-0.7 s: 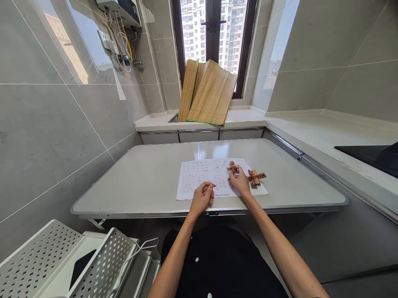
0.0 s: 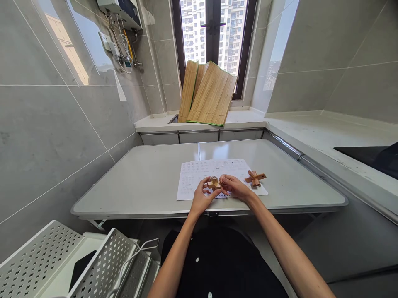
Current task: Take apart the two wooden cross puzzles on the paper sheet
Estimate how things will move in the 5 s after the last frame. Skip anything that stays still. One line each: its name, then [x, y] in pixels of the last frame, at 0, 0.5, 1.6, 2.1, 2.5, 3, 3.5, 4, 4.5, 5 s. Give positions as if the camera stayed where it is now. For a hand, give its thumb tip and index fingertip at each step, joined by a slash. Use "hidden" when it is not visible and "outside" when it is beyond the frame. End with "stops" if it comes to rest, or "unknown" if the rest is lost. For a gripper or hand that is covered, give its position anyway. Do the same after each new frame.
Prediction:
right hand: [222, 178]/[221, 183] [219, 183]/[217, 186] [219, 186]/[219, 185] [218, 189]/[216, 183] [219, 189]/[216, 184] [220, 183]/[214, 180] [220, 185]/[213, 181] [219, 185]/[214, 182] [221, 178]/[217, 177] [217, 185]/[219, 176]

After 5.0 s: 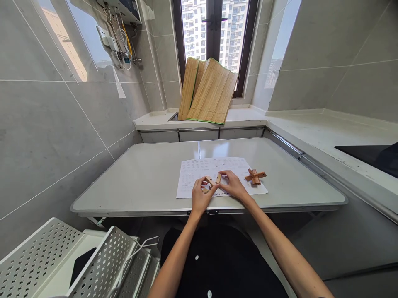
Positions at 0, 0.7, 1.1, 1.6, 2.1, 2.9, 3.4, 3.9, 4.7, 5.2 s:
light wooden cross puzzle: [210, 183] [207, 181] [207, 181] [207, 180] [211, 182] [211, 183] [212, 185] [212, 187] [190, 170] [190, 172]
left hand: [217, 185]/[209, 178] [208, 180]/[200, 173] [208, 180]/[200, 174] [211, 182]/[202, 175] [214, 186]/[206, 177] [215, 187]/[207, 177] [217, 190]/[208, 177] [216, 190]/[209, 178] [196, 175]/[191, 166] [216, 187]/[217, 183]
right hand: [217, 183]/[219, 174] [217, 185]/[215, 175] [214, 190]/[210, 184] [216, 187]/[220, 185] [215, 187]/[216, 178] [217, 182]/[214, 178] [218, 181]/[214, 180] [218, 179]/[215, 181] [219, 179]/[217, 181] [221, 174]/[221, 179]

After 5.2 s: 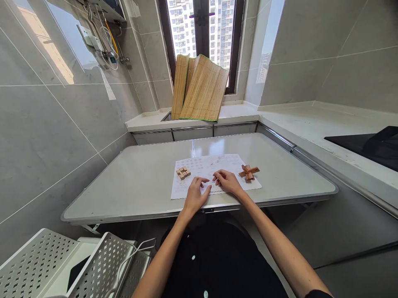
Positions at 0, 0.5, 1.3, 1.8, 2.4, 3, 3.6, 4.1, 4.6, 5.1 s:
dark brown wooden cross puzzle: [249, 172] [250, 173] [225, 166] [213, 179] [209, 185] [208, 185] [208, 185] [207, 185] [204, 185] [203, 183]
left hand: [210, 186]/[211, 182] [215, 192]/[216, 193] [214, 190]/[214, 189] [220, 192]/[206, 177] [219, 192]/[205, 177] [219, 194]/[203, 176] [219, 195]/[204, 175] [218, 195]/[203, 176] [216, 191]/[200, 176] [216, 192]/[195, 175]
right hand: [215, 173]/[215, 177] [245, 159]/[232, 167] [218, 172]/[216, 173] [212, 183]/[206, 181] [213, 186]/[209, 182] [212, 179]/[208, 183] [212, 179]/[210, 181] [212, 178]/[209, 183] [212, 178]/[213, 180] [209, 186]/[206, 188]

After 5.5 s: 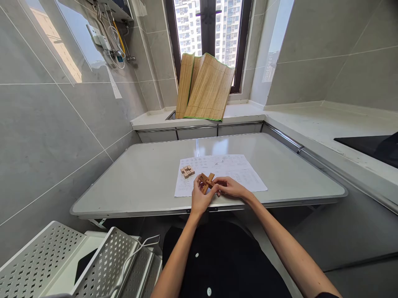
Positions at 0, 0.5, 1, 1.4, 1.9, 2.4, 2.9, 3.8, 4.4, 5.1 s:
left hand: [216, 185]/[203, 174] [216, 185]/[205, 175] [216, 185]/[206, 175] [222, 193]/[207, 175] [223, 193]/[209, 175] [224, 194]/[210, 176] [222, 191]/[206, 174] [220, 189]/[205, 174] [219, 186]/[204, 174] [224, 176]/[207, 162]
right hand: [213, 186]/[211, 188] [214, 184]/[213, 187] [214, 183]/[213, 186] [215, 179]/[219, 187] [214, 178]/[219, 186] [215, 179]/[219, 186] [214, 179]/[217, 185] [214, 181]/[212, 183] [214, 187]/[211, 186] [215, 184]/[215, 183]

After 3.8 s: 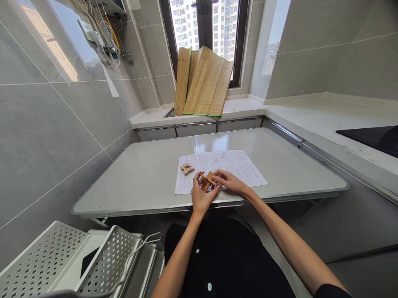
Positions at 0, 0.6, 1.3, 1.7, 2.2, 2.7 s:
dark brown wooden cross puzzle: [208, 180] [207, 179] [209, 172] [208, 171] [211, 175] [210, 177]
left hand: [219, 185]/[204, 171] [218, 183]/[203, 171] [223, 172]/[206, 159] [222, 170]/[207, 161] [212, 167]/[212, 164] [204, 168]/[210, 165]
right hand: [213, 178]/[211, 180] [213, 184]/[210, 183] [214, 181]/[214, 179] [217, 174]/[211, 164] [219, 170]/[212, 165] [229, 160]/[226, 165]

